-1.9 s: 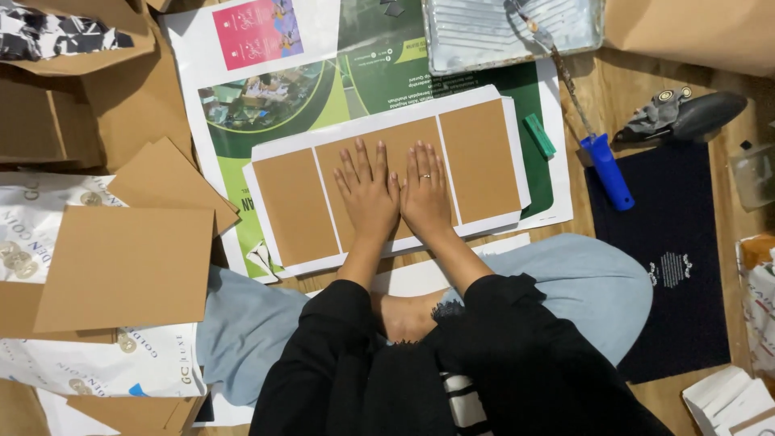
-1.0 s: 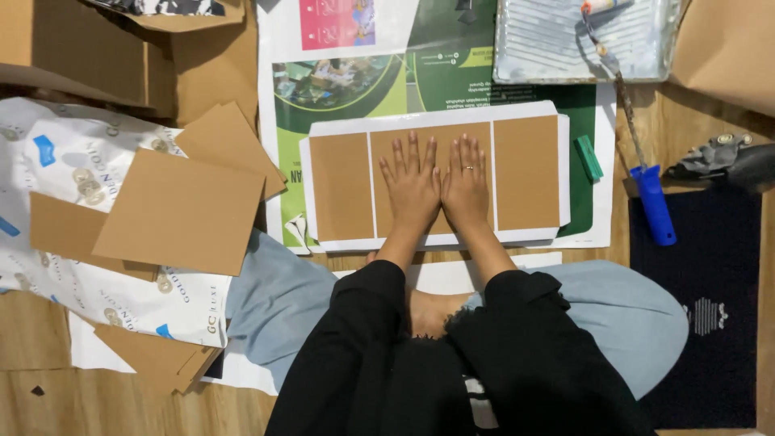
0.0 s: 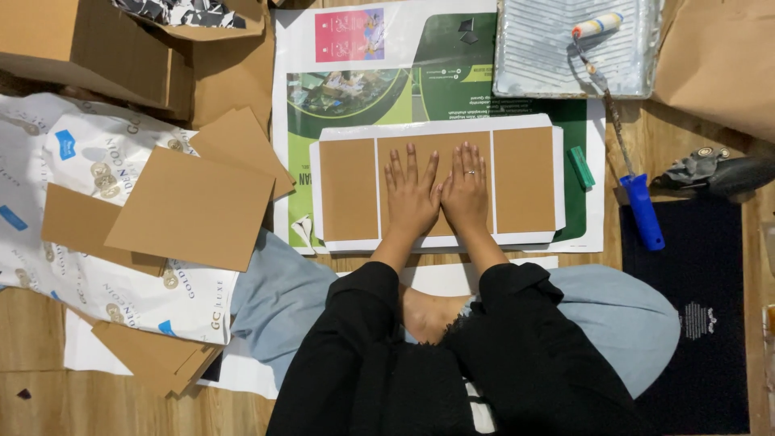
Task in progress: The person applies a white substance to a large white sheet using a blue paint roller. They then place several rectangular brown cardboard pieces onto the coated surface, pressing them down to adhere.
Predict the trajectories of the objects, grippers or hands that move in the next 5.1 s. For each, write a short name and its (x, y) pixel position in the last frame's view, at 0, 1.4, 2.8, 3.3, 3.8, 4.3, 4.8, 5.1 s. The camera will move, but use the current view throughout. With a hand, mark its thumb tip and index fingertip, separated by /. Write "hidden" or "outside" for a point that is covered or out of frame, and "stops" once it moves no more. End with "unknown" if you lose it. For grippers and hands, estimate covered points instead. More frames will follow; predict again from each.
left hand: (441, 184)/(436, 152) (371, 170)/(365, 144) (427, 179)/(415, 150) (480, 177)/(472, 140) (373, 189)/(359, 160) (432, 210)/(423, 164) (443, 201)/(426, 165) (441, 203)/(426, 163)
right hand: (452, 174)/(456, 148) (387, 185)/(385, 155) (505, 165)/(521, 138) (505, 166)/(522, 137) (506, 167)/(522, 140) (506, 166)/(521, 140) (493, 145)/(490, 160) (443, 148)/(439, 171)

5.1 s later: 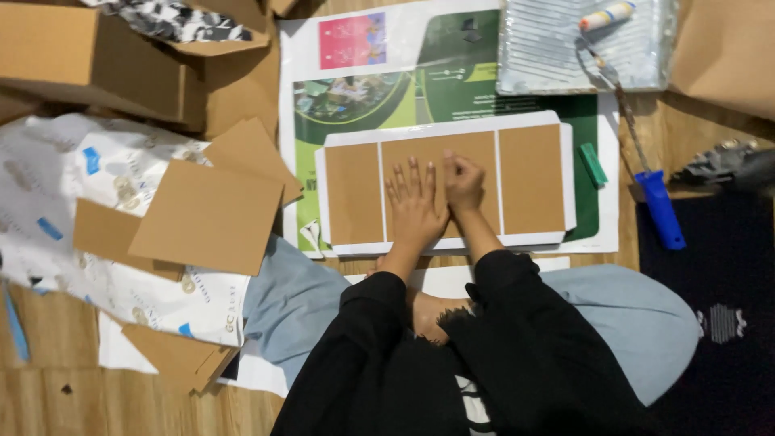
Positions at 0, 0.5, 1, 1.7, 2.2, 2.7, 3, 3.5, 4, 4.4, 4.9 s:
white sheet with three brown cardboard panels: (442, 185) (442, 185) (442, 185) (440, 188) (440, 181) (441, 179) (441, 181) (427, 189) (445, 219) (507, 255) (520, 288)
left hand: (449, 206)/(432, 167) (444, 199)/(429, 167) (336, 213)/(322, 202) (333, 221)/(322, 220) (337, 228)/(336, 225) (354, 224)/(348, 224) (349, 222)/(338, 222) (328, 222)/(303, 214) (285, 278)/(266, 252) (300, 295)/(275, 263) (331, 341)/(307, 300)
right hand: (449, 151)/(446, 174) (543, 178)/(566, 167) (546, 210)/(580, 197) (555, 206)/(574, 200) (556, 209)/(563, 210) (559, 211)/(581, 203) (563, 210)/(586, 203) (557, 220)/(571, 200) (665, 290)/(701, 249) outside outside

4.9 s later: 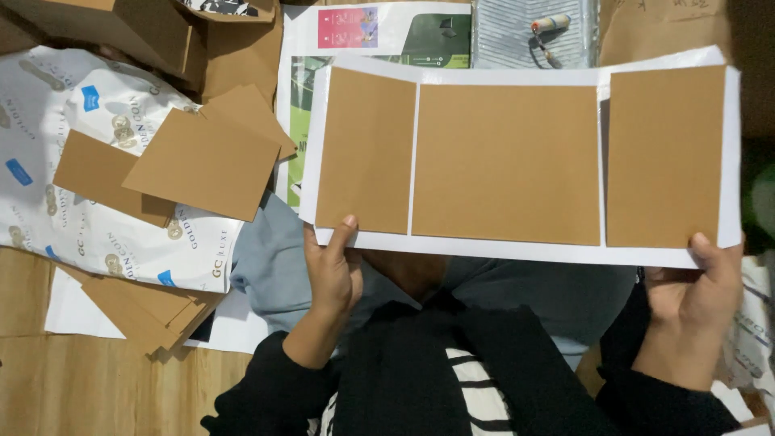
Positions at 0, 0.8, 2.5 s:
white sheet with three brown cardboard panels: (507, 163) (505, 150) (615, 119)
left hand: (349, 218)/(324, 193) (360, 189)/(334, 167) (473, 131)/(450, 117)
right hand: (690, 239)/(711, 189) (664, 221)/(680, 179) unknown

